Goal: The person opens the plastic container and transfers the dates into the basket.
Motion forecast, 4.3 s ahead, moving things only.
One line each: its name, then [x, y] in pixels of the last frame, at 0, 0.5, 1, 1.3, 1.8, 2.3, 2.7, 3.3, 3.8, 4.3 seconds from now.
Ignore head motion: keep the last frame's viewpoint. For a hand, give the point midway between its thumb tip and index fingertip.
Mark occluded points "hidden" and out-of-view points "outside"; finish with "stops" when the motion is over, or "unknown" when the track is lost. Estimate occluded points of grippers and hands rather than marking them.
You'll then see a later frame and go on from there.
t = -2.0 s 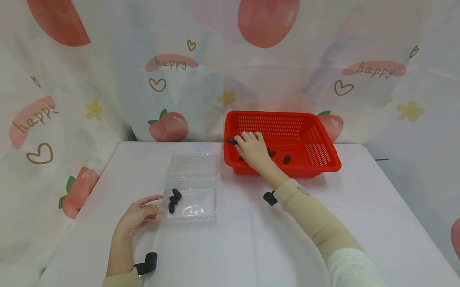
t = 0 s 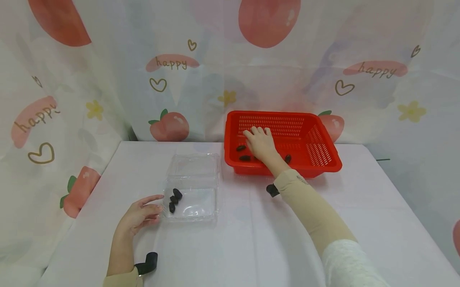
right hand: [253, 137] [232, 139] [200, 174] [193, 188] [191, 195] stops

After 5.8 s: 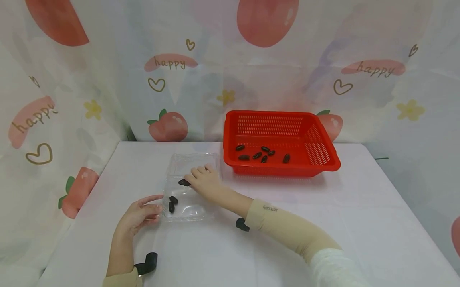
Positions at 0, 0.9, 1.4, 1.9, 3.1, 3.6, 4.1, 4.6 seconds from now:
dark oval date: [185, 183] [228, 150] [259, 139] [277, 137] hidden [288, 151] stops
right hand: [198, 181] [241, 151] [269, 140] [287, 140] [287, 139] [256, 138] [217, 167] [195, 190]

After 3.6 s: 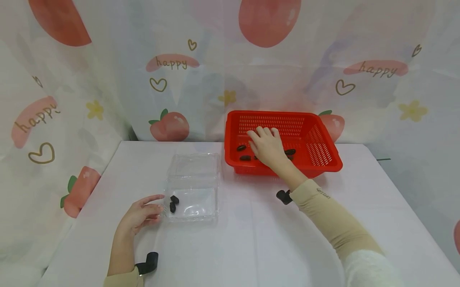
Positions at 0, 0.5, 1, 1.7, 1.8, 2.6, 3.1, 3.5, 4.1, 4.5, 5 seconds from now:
dark oval date: [175, 199] [175, 199] [175, 199] [175, 199] [175, 199] [176, 198] [175, 195] [181, 190] [204, 176] [224, 161] [257, 138]
right hand: [257, 139] [218, 167] [196, 190] [185, 198] [184, 198] [186, 197] [186, 195] [193, 191] [216, 177] [237, 163] [266, 141]

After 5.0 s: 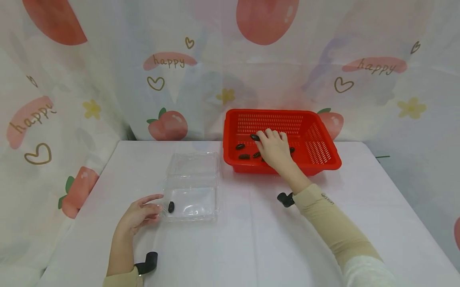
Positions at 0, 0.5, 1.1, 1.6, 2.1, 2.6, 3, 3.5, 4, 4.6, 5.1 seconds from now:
dark oval date: [255, 137] [271, 139] [275, 148] [272, 157] stops
right hand: [264, 140] [281, 141] [284, 147] [285, 143] [257, 141] [215, 168] [195, 191] [186, 202] [185, 204] stops

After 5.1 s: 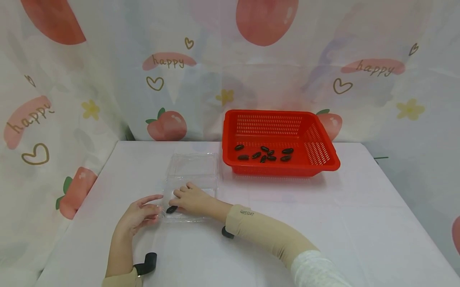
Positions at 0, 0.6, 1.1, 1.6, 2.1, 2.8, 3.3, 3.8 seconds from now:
dark oval date: [171, 209] [173, 203] [179, 188] [205, 167] [234, 144] [248, 144] [250, 153] [250, 153]
right hand: [182, 208] [185, 202] [192, 188] [217, 167] [245, 145] [258, 145] [258, 146] [259, 141]

